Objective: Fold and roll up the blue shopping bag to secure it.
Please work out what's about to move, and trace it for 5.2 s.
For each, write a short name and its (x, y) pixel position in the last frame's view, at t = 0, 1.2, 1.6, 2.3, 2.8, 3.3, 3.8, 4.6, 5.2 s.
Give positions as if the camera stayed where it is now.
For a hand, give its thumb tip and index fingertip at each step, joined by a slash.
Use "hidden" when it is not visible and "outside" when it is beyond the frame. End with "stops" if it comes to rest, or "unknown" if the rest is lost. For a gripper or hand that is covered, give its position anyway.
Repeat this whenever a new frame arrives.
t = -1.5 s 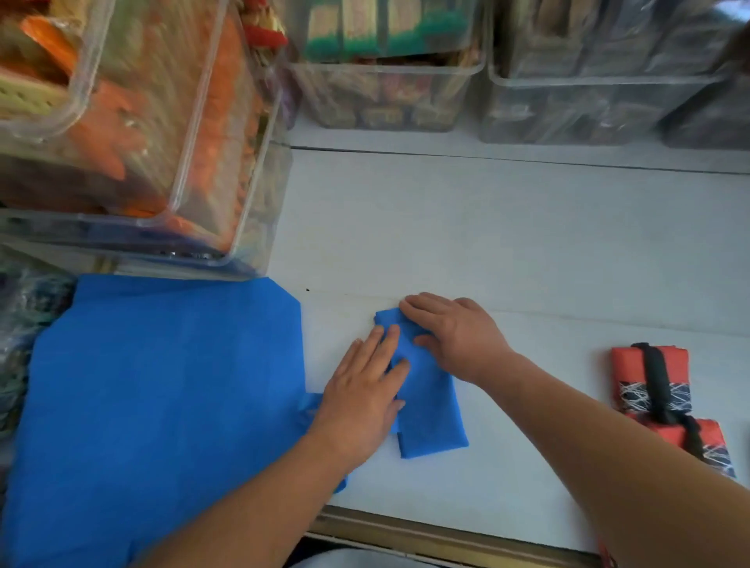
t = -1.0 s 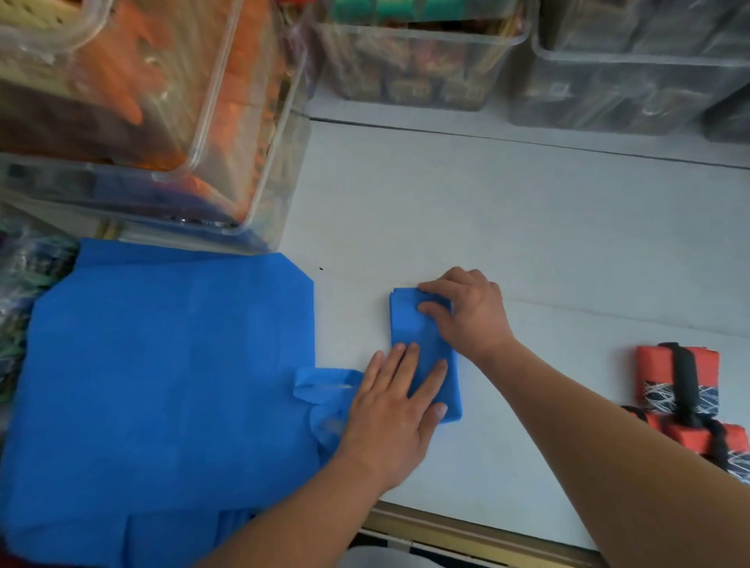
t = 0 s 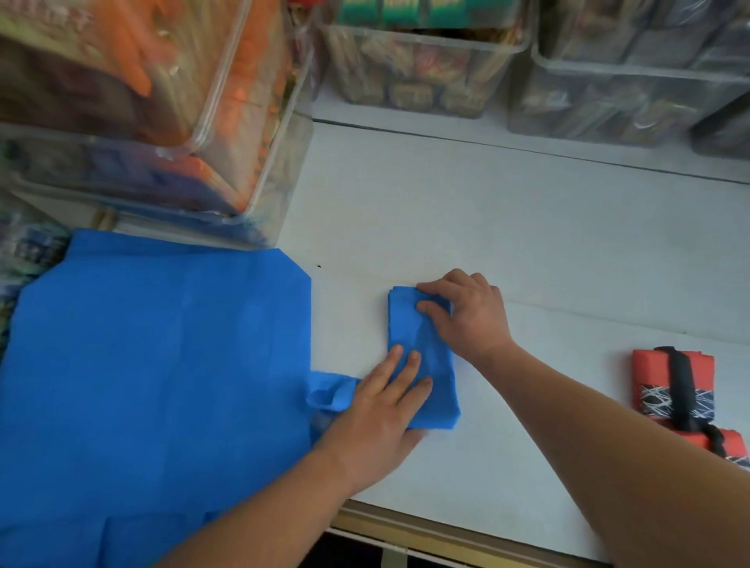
blue fabric shopping bag: (422, 357) (421, 359) (426, 368) (458, 368) (452, 371) (449, 371) (444, 369) (481, 364) (477, 362)
left hand: (423, 429)/(418, 386) (410, 378)/(414, 338) (411, 388)/(409, 358) (381, 397)/(399, 378) (331, 408)/(329, 404) (346, 340)/(343, 359) (353, 365)/(353, 379) (381, 395)/(395, 379) (383, 389)/(373, 381)
right hand: (421, 300)/(419, 287) (441, 322)/(438, 320) (448, 330)/(443, 328) (442, 368)/(438, 333) (432, 373)/(434, 329) (421, 375)/(433, 323) (400, 363)/(420, 336) (439, 354)/(453, 323) (437, 356)/(452, 325)

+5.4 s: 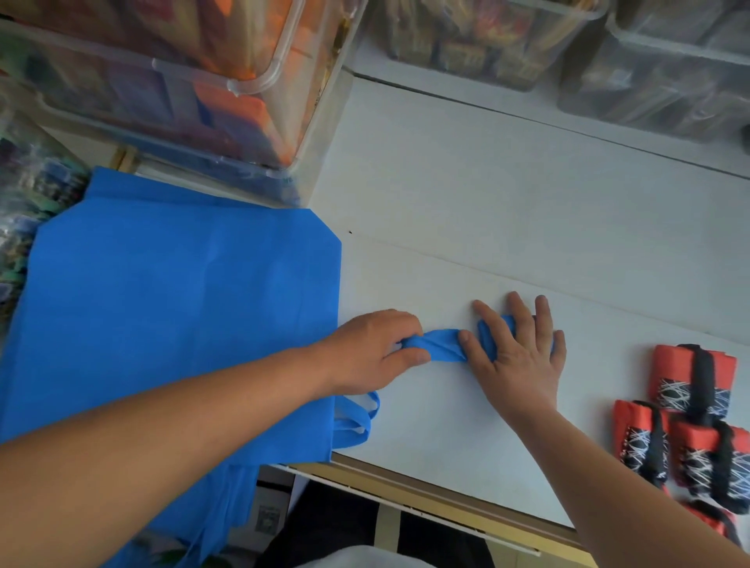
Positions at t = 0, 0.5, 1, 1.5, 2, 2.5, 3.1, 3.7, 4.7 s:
blue fabric shopping bag: (506, 343) (506, 344) (511, 342) (509, 346) (517, 359) (546, 395) outside outside outside
left hand: (424, 351)/(405, 350) (423, 322)/(413, 344) (454, 295)/(446, 308) (447, 337)/(435, 351) (443, 346)/(427, 379) (469, 376)/(452, 407) (624, 449)/(636, 479) (696, 521)/(704, 546) outside/(707, 522)
right hand: (467, 334)/(481, 305) (451, 341)/(480, 304) (477, 330)/(480, 306) (477, 343)/(477, 311) (507, 346)/(537, 310) (560, 419)/(573, 390) outside outside (714, 565)/outside

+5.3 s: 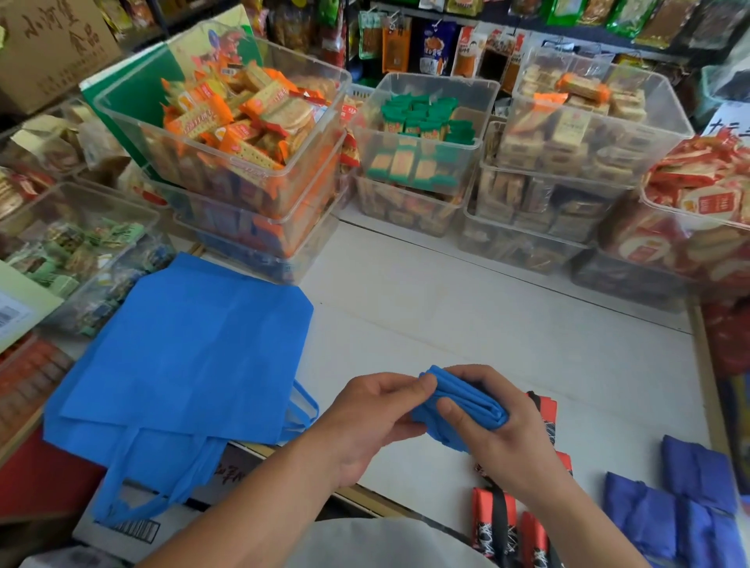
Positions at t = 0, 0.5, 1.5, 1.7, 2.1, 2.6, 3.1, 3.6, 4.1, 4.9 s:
blue fabric shopping bag: (459, 405) (454, 425) (459, 431) (461, 423) (463, 426) (463, 427) (457, 418) (468, 413) (457, 423) (393, 453)
left hand: (431, 375)/(437, 387) (432, 386)/(431, 398) (442, 422)/(432, 416) (433, 405)/(427, 403) (429, 395)/(435, 398) (445, 403)/(443, 413) (430, 387)/(429, 388) (440, 382)/(456, 374) (443, 395)/(444, 374) (387, 430)/(382, 418)
right hand: (440, 404)/(441, 380) (439, 426)/(442, 393) (445, 429)/(440, 413) (447, 424)/(444, 406) (451, 424)/(455, 402) (459, 428)/(451, 403) (447, 422)/(445, 403) (453, 406)/(463, 392) (472, 391)/(467, 384) (434, 429)/(434, 426)

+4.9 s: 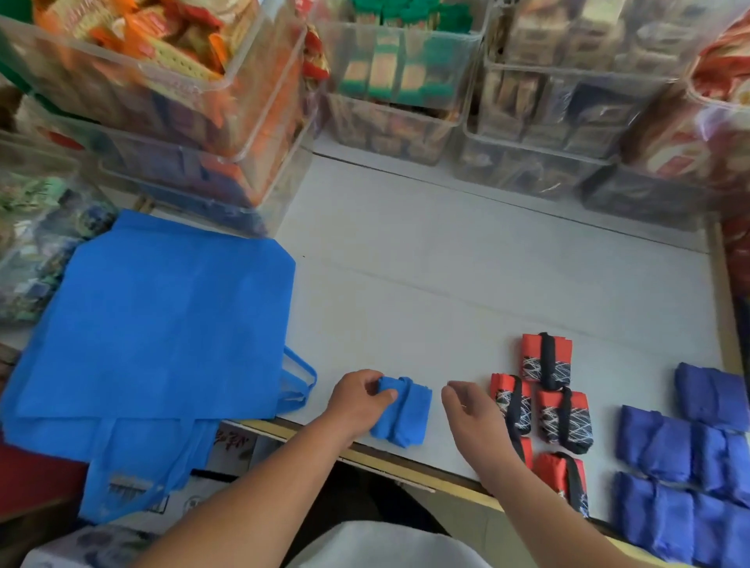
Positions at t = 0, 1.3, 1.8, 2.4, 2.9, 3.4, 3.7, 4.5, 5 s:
blue fabric shopping bag: (402, 411) (376, 415) stops
blue fabric shopping bag: (168, 324) (152, 316) (246, 282) (449, 256) (396, 267) (368, 266) (373, 289) (396, 235) (374, 312)
left hand: (394, 391)/(387, 377) (201, 384)/(217, 379) (219, 323)/(242, 313) (438, 288)/(431, 288) (369, 324)/(377, 299) (304, 283)/(315, 281) (275, 282)/(272, 296) (276, 266)/(291, 232) (270, 301)/(269, 306)
right hand: (447, 388)/(445, 383) (304, 335)/(287, 305) (350, 281)/(361, 287) (489, 291)/(494, 303) (436, 316)/(451, 333) (415, 336)/(421, 316) (469, 339)/(483, 344) (543, 311)/(523, 264) (485, 349)/(483, 365)

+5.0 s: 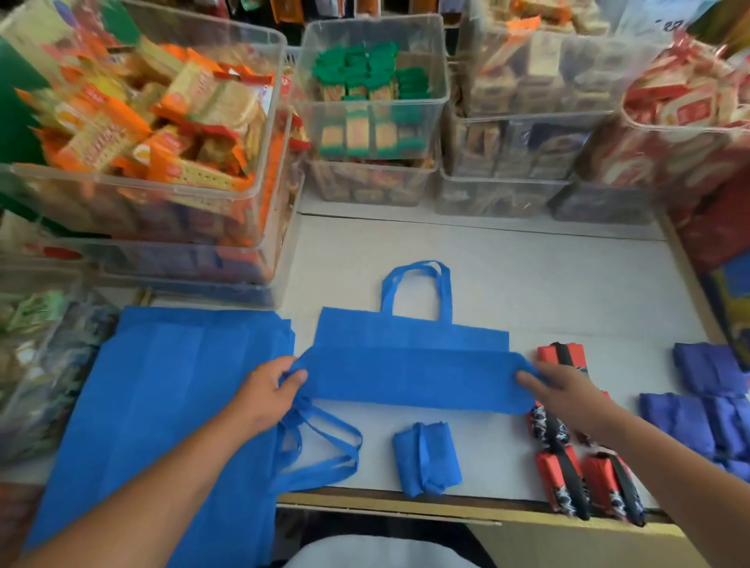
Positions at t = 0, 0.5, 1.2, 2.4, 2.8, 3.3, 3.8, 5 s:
blue fabric shopping bag: (414, 363) (408, 366) (409, 354) (415, 324) (420, 333) (409, 338) (420, 333) (436, 338)
left hand: (303, 372)/(304, 377) (364, 381)/(370, 347) (331, 408)/(353, 381) (371, 363)/(366, 339) (375, 381)/(349, 357) (362, 376)/(355, 355) (403, 296)/(415, 332) (436, 353)/(423, 356)
right hand: (519, 375)/(521, 390) (503, 352)/(504, 354) (428, 372)/(432, 339) (413, 332)/(426, 309) (399, 350)/(412, 318) (394, 358)/(405, 336) (408, 361)/(407, 342) (439, 320)/(443, 314)

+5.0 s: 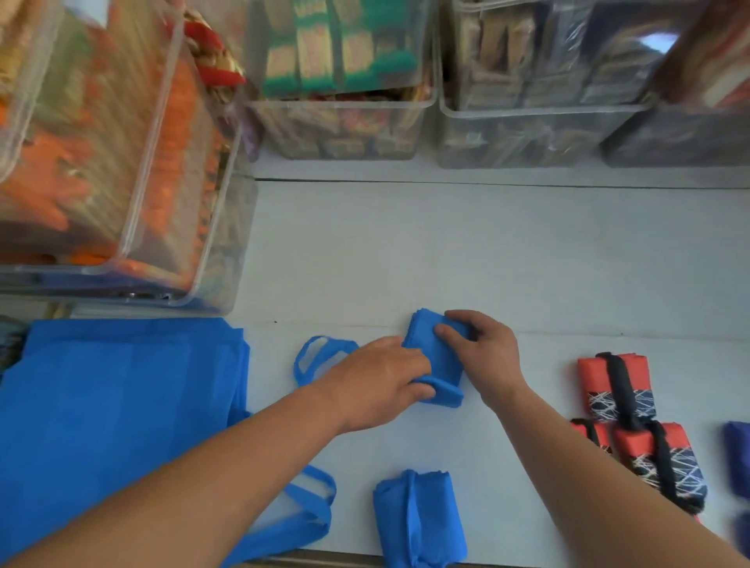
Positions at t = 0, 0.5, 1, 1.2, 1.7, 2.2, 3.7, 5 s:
blue fabric shopping bag: (434, 356) (421, 368) (422, 368) (420, 370) (462, 433) outside (487, 492) (417, 399)
left hand: (432, 383)/(413, 386) (425, 343)/(408, 331) (408, 377)/(409, 342) (408, 375)/(407, 335) (423, 397)/(439, 366) outside (301, 408)/(286, 457) (342, 362)/(329, 388)
right hand: (440, 326)/(445, 317) (434, 347)/(435, 331) (441, 336)/(455, 332) (430, 336)/(439, 348) (481, 380)/(477, 349) outside (479, 418)/(486, 410) (376, 384)/(390, 345)

